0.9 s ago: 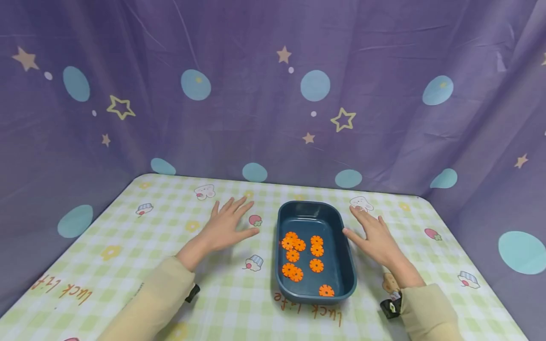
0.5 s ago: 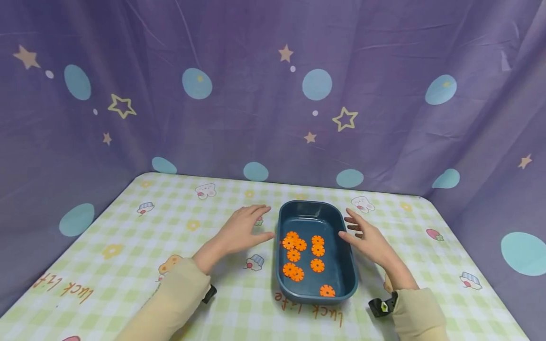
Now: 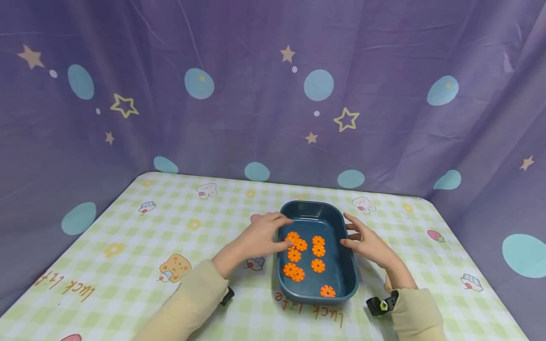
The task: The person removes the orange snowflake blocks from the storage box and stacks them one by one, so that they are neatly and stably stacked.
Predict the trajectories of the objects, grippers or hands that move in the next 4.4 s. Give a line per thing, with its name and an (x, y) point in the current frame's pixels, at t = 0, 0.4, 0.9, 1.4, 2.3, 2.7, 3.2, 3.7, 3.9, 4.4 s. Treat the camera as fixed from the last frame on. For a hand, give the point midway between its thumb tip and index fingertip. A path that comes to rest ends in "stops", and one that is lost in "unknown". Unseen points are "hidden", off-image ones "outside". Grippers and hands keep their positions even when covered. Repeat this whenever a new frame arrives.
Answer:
orange snowflake block: (328, 292) (328, 292) (328, 292) (328, 292) (324, 289) (324, 289) (323, 286) (325, 282) stops
left hand: (287, 233) (304, 251) (317, 273) (325, 289) (319, 292) (320, 292) (319, 290) (323, 289) stops

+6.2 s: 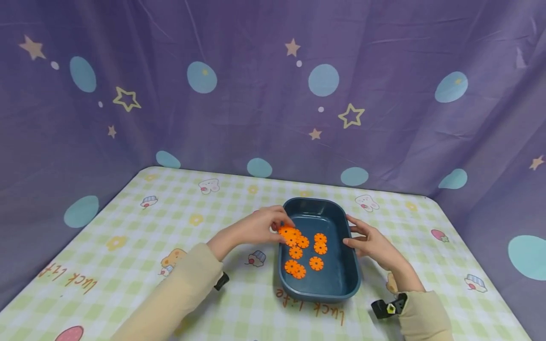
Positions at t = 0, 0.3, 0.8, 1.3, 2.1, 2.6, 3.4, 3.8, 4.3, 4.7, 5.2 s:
orange snowflake block: (286, 232) (273, 229) (256, 229) (245, 232) (243, 237) (244, 237) hidden hidden hidden (243, 238) (243, 238)
left hand: (284, 236) (271, 231) (252, 231) (243, 235) (240, 240) (240, 240) (264, 237) (284, 240) (302, 250) (312, 260) (314, 268)

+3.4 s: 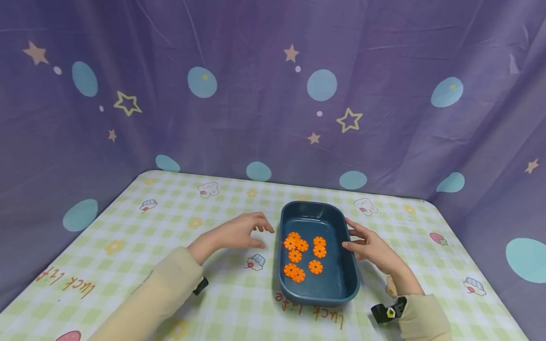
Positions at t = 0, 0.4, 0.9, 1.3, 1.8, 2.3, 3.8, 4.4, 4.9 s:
orange snowflake block: (316, 267) (316, 267) (316, 267) (316, 267) (316, 267) (315, 269) (321, 258) (320, 245) (305, 238)
left hand: (263, 240) (283, 243) (301, 253) (311, 262) (314, 271) (313, 273) (319, 262) (318, 250) (303, 241)

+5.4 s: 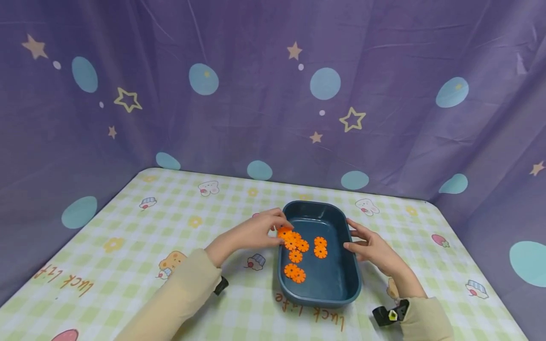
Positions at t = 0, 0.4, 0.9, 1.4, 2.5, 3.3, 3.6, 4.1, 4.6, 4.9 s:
orange snowflake block: (284, 234) (270, 232) (254, 237) (244, 237) (243, 239) hidden hidden hidden (244, 241) (244, 241)
left hand: (283, 236) (268, 234) (251, 238) (240, 241) (240, 242) (263, 231) (276, 232) (291, 244) (294, 250) (299, 261)

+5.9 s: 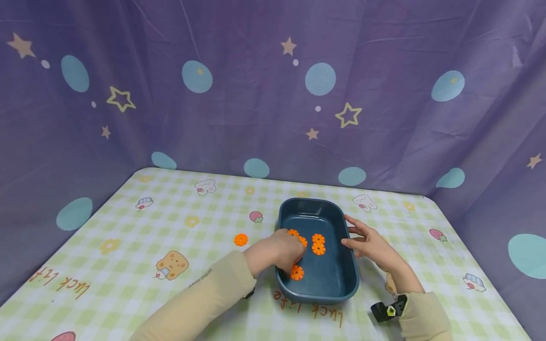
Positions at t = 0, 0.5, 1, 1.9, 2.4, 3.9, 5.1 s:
orange snowflake block: (295, 266) (298, 264) (303, 257) (294, 246) (275, 239) (241, 237) (241, 240)
left hand: (286, 269) (292, 268) (300, 262) (293, 250) (272, 240) (237, 240) (244, 233)

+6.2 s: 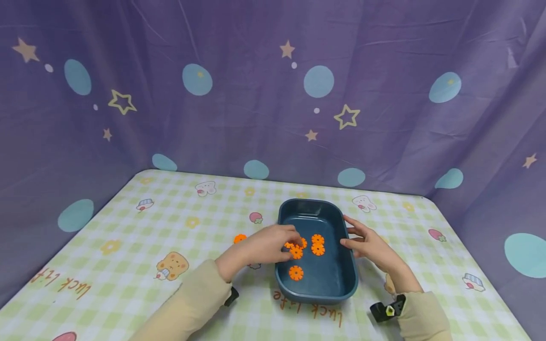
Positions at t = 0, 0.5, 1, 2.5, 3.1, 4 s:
orange snowflake block: (295, 273) (295, 273) (298, 273) (305, 260) (304, 251) (276, 237)
left hand: (291, 253) (295, 267) (293, 275) (302, 267) (302, 256) (275, 240)

